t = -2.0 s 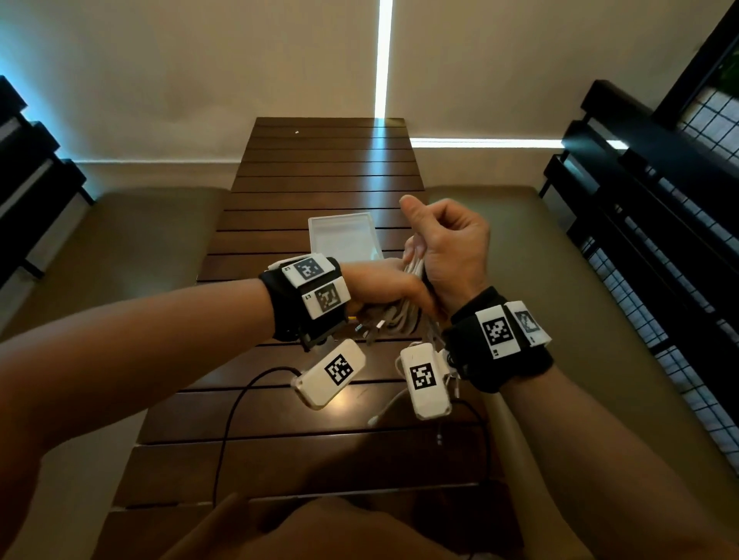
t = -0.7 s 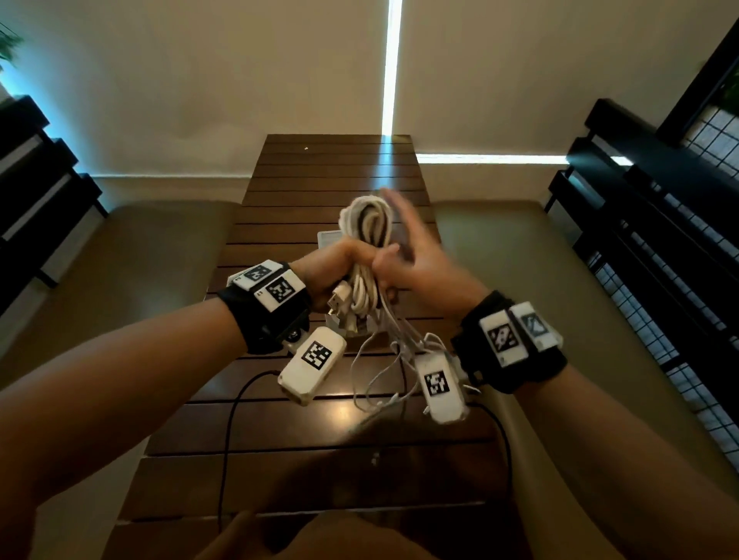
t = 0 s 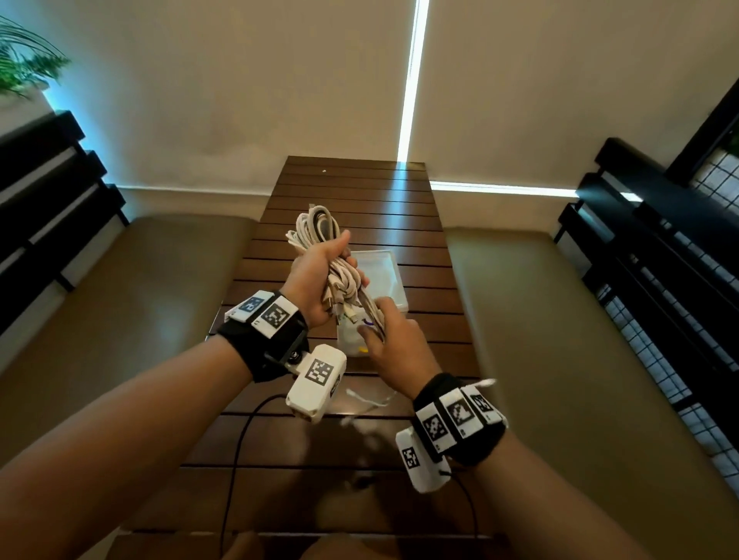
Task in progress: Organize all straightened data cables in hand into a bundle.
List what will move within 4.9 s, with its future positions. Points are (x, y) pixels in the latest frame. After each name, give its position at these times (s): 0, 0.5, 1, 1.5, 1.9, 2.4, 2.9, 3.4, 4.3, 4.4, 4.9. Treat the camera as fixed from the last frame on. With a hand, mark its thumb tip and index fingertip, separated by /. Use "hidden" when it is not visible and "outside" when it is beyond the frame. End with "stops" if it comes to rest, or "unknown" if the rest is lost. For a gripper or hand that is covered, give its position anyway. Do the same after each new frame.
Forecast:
bundle of white data cables: (331, 263) (337, 280) (330, 310) (298, 284) (301, 279) (302, 288) (305, 296) (315, 292) (297, 302) (290, 305) (264, 316)
left hand: (354, 235)/(350, 256) (363, 278)/(353, 283) (357, 293)/(357, 326) (323, 264)/(317, 289) (337, 258)/(317, 286) (333, 284)/(313, 301) (334, 291)/(327, 322) (324, 328)/(324, 322) (306, 331)/(310, 323) (298, 334)/(301, 327) (282, 340)/(272, 343)
right hand: (359, 327)/(363, 315) (348, 327)/(345, 319) (344, 324)/(351, 311) (334, 348)/(323, 307) (330, 298)/(334, 298) (319, 347)/(315, 328) (328, 303)/(324, 281) (321, 299)/(332, 262) (339, 313)/(356, 311) (351, 334)/(361, 323) (369, 289)/(354, 275)

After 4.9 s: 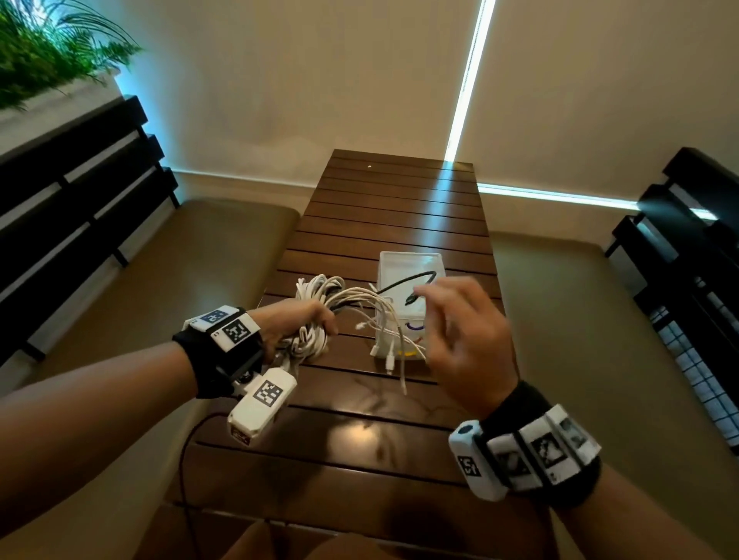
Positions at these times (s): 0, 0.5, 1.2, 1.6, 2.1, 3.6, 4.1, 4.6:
bundle of white data cables: (318, 314) (339, 331) (375, 315) (388, 333) (392, 353) (352, 325) (317, 310) (328, 310)
left hand: (333, 339)/(322, 342) (355, 356)/(361, 354) (398, 337)/(398, 335) (406, 359)/(414, 350) (413, 388)/(414, 380) (373, 322)/(377, 327) (336, 297)/(332, 302) (349, 291)/(354, 305)
right hand: (432, 299)/(418, 283) (385, 313)/(388, 311) (418, 278)/(413, 253) (380, 297)/(380, 284) (390, 294)/(398, 320) (362, 357)/(358, 375) (377, 376)/(388, 328) (348, 350)/(361, 305)

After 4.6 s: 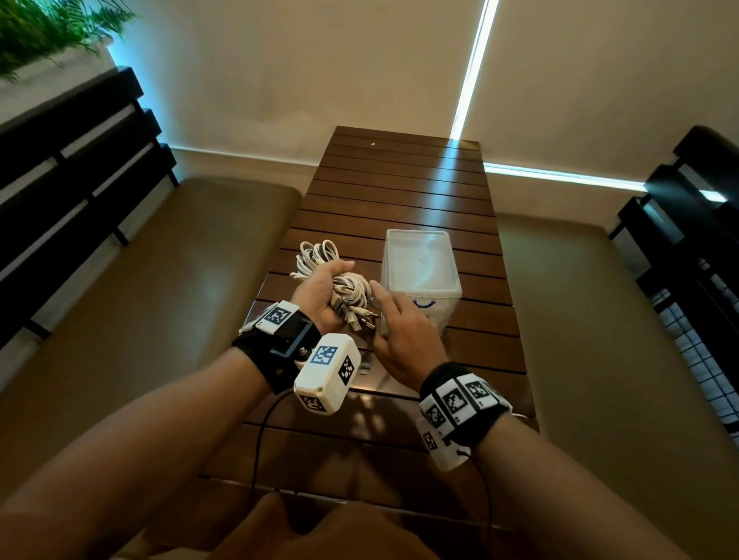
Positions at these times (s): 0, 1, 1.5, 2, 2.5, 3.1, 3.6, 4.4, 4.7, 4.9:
bundle of white data cables: (337, 285) (366, 295) (341, 292) (332, 291) (339, 292) (367, 318) (379, 336) stops
left hand: (358, 267)/(363, 280) (391, 285)/(377, 281) (350, 257)/(354, 292) (331, 253)/(352, 287) (358, 261)/(350, 282) (387, 302)/(382, 320) (402, 319)/(398, 325) (402, 304)/(406, 322) (370, 272)/(412, 320) (405, 317)/(410, 332)
right hand: (358, 325)/(370, 281) (409, 314)/(401, 320) (396, 357)/(394, 343) (398, 318)/(365, 349) (371, 325)/(371, 321) (394, 317)/(401, 321) (396, 290)/(404, 297) (391, 293)/(393, 310) (387, 276)/(398, 300) (377, 284)/(395, 296)

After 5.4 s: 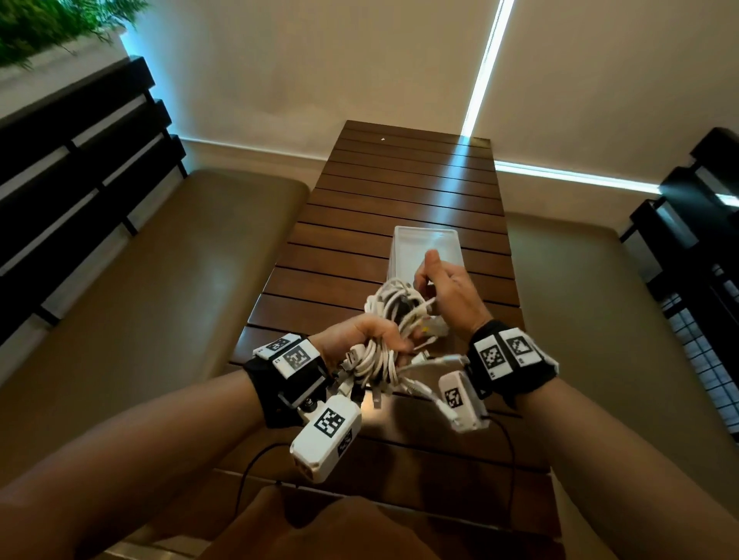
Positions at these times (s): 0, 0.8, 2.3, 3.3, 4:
bundle of white data cables: (386, 329) (393, 317) (374, 300) (373, 303) (387, 316)
left hand: (406, 349)/(417, 345) (415, 334)/(420, 326) (402, 285)/(410, 300) (393, 314)/(401, 310) (409, 330)/(416, 322)
right hand: (426, 250)/(417, 287) (416, 275)/(440, 293) (392, 260)/(392, 251) (409, 254)/(406, 261) (412, 249)/(392, 256)

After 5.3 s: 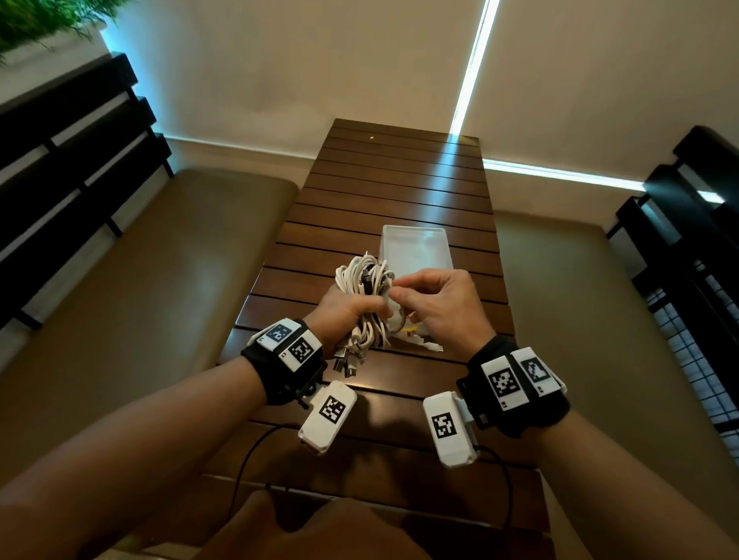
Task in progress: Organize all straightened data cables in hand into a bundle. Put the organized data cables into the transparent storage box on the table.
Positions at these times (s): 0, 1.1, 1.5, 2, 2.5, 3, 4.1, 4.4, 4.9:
bundle of white data cables: (364, 305) (367, 315) (350, 293) (355, 298) (364, 288) (370, 297) (388, 359) (370, 347) (375, 339)
transparent storage box with drawers: (416, 271) (416, 271) (416, 271) (414, 276) (399, 283) stops
clear drawer with yellow handle: hidden hidden hidden (409, 325) (388, 324) (388, 332) (393, 377) stops
left hand: (387, 316)/(390, 299) (386, 345)/(394, 317) (375, 304)/(382, 297) (363, 327)/(364, 309) (363, 314)/(370, 293) (381, 322)/(377, 302) (371, 355)/(413, 312) (402, 368)/(440, 333) (392, 396)/(452, 364)
right hand: (390, 289)/(390, 284) (385, 328)/(407, 307) (381, 305)/(369, 292) (443, 326)/(439, 283) (399, 364)/(388, 344) (382, 371)/(383, 338) (401, 324)/(395, 324) (382, 391)/(375, 363) (376, 411)/(376, 397)

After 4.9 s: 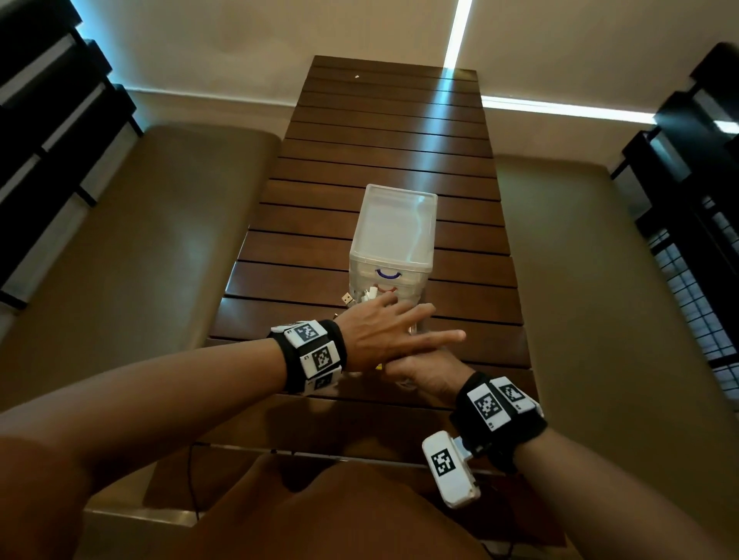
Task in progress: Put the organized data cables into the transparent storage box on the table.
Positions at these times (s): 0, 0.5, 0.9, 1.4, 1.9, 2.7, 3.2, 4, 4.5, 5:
bundle of white data cables: (372, 303) (424, 324) (406, 330) (399, 335) (394, 334) (394, 341) (393, 338) (402, 347) (409, 355) (408, 352)
left hand: (393, 359)/(455, 324) (381, 284)/(396, 246) (388, 286)/(397, 252) (389, 286)/(396, 252) (396, 291)/(398, 252) (378, 322)/(372, 327) (394, 337)/(378, 317) (413, 321)/(389, 329) (411, 335)/(385, 314) (408, 335)/(384, 311)
right hand: (377, 377)/(376, 362) (416, 364)/(424, 348) (409, 360)/(419, 345) (390, 366)/(402, 357) (380, 357)/(410, 336) (375, 371)/(414, 332) (376, 367)/(400, 338) (415, 340)/(411, 340) (431, 311)/(452, 298) (417, 309)/(417, 309)

